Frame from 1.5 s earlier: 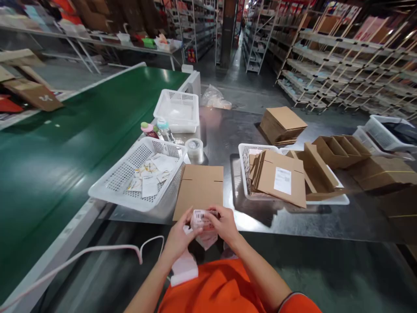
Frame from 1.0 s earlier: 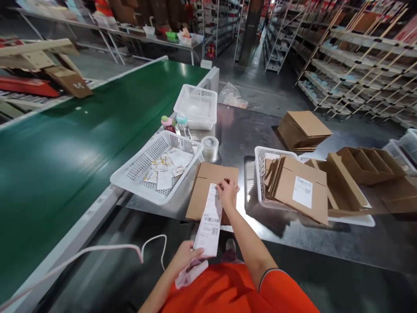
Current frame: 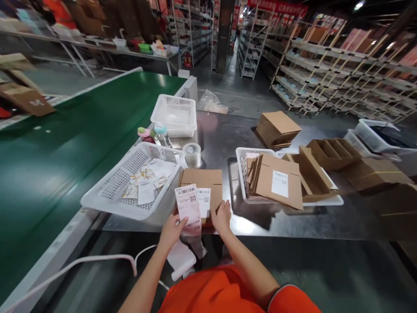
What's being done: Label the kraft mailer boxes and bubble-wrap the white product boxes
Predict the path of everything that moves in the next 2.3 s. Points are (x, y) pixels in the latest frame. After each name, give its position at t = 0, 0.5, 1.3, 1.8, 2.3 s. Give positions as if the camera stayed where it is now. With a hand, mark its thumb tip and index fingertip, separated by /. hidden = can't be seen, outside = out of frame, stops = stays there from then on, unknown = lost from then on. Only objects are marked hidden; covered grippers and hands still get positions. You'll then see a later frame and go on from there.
strip of shipping labels: (189, 209) (216, 219) (194, 229) (191, 234) (180, 220)
flat kraft mailer box: (203, 193) (282, 180) stops
left hand: (187, 216)/(188, 219) (216, 231)/(215, 236) (195, 220)/(193, 229) (185, 246)/(185, 253) (179, 222)/(181, 223)
right hand: (213, 207)/(222, 199) (297, 190)/(307, 188) (198, 207)/(198, 209) (196, 200)/(198, 188) (190, 230)/(188, 212)

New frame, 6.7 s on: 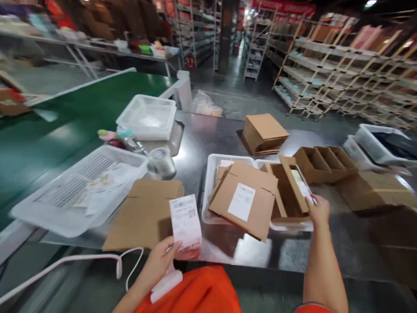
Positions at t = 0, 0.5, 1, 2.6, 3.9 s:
strip of shipping labels: (186, 226) (161, 251) (98, 262) (115, 229) (123, 247)
flat kraft mailer box: (143, 215) (143, 215) (143, 215) (154, 206) (230, 195)
left hand: (183, 240)/(186, 244) (156, 265)/(161, 265) (99, 250)/(109, 255) (107, 240)/(117, 240) (113, 251)/(115, 260)
right hand: (311, 194)/(310, 193) (161, 227)/(161, 225) (106, 245)/(112, 246) (155, 226)/(170, 216) (143, 202)/(144, 204)

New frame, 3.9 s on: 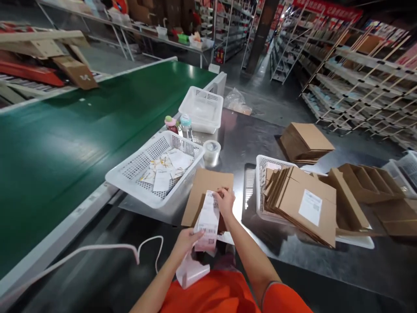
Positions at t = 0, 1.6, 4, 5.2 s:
strip of shipping labels: (207, 228) (246, 220) (215, 209) (208, 226)
flat kraft mailer box: (207, 195) hidden (314, 204) hidden
flat kraft mailer box: hidden (220, 204) hidden (310, 200)
left hand: (206, 230)/(202, 237) (247, 232)/(241, 237) (217, 219)/(215, 220) (209, 224)/(206, 232)

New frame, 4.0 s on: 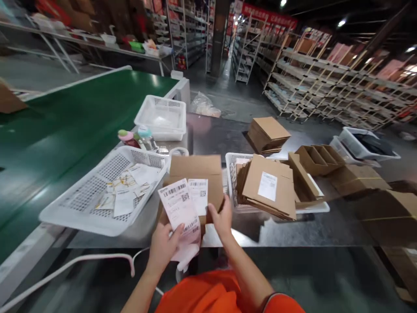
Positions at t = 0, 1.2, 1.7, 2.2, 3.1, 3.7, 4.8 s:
strip of shipping labels: (180, 214) (179, 233) (165, 233) (163, 220) (220, 225) (181, 230) (172, 222)
flat kraft mailer box: hidden (174, 199) (174, 199) (184, 201) (273, 184) stops
left hand: (182, 223)/(182, 226) (178, 231)/(177, 240) (159, 237)/(164, 242) (163, 225)/(166, 228) (214, 239)/(211, 248) (179, 225)/(177, 235) (168, 225)/(171, 229)

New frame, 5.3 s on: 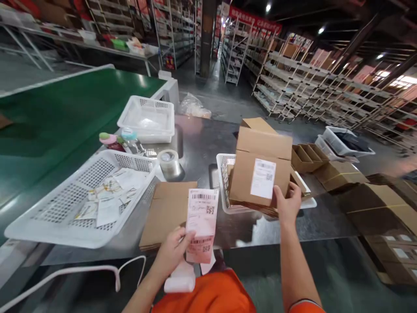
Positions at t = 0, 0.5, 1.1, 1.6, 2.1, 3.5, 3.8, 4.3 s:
strip of shipping labels: (201, 225) (188, 246) (165, 252) (152, 243) hidden (153, 260) (157, 254) (171, 252)
flat kraft mailer box: (261, 170) (264, 182) (264, 182) (264, 182) (264, 182) hidden hidden hidden
flat kraft mailer box: (168, 213) (168, 213) (168, 213) (168, 213) (176, 204) (265, 181) stops
left hand: (195, 231)/(196, 240) (184, 248)/(183, 247) (160, 261)/(158, 272) (144, 241)/(147, 242) unknown
right hand: (273, 185)/(284, 182) (187, 217)/(185, 218) (174, 198)/(175, 199) (167, 216)/(170, 200) (190, 217)/(200, 210) (164, 244)/(167, 231) (165, 238)/(164, 240) (174, 199)/(174, 199)

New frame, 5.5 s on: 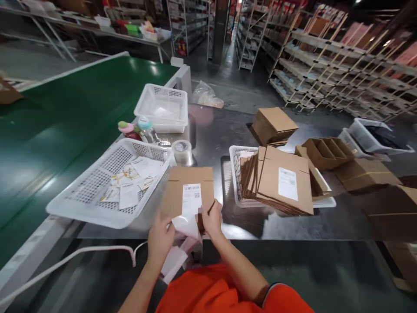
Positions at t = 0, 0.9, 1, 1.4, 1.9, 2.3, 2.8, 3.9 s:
strip of shipping labels: (185, 231) (184, 221) (185, 224) (176, 232) (172, 237) (171, 246) (179, 244) hidden
flat kraft mailer box: (189, 195) (286, 177) stops
left hand: (172, 222)/(178, 220) (137, 211)/(144, 207) (120, 216)/(114, 203) (166, 215)/(167, 214) (172, 221)/(178, 223) (176, 223)/(180, 227) (180, 228)/(175, 241) unknown
right hand: (203, 206)/(212, 197) (193, 220)/(195, 222) (193, 217)/(194, 219) (178, 217)/(178, 218) (173, 223)/(177, 218) (175, 218)/(180, 221) (185, 200)/(185, 202) (193, 191)/(189, 188)

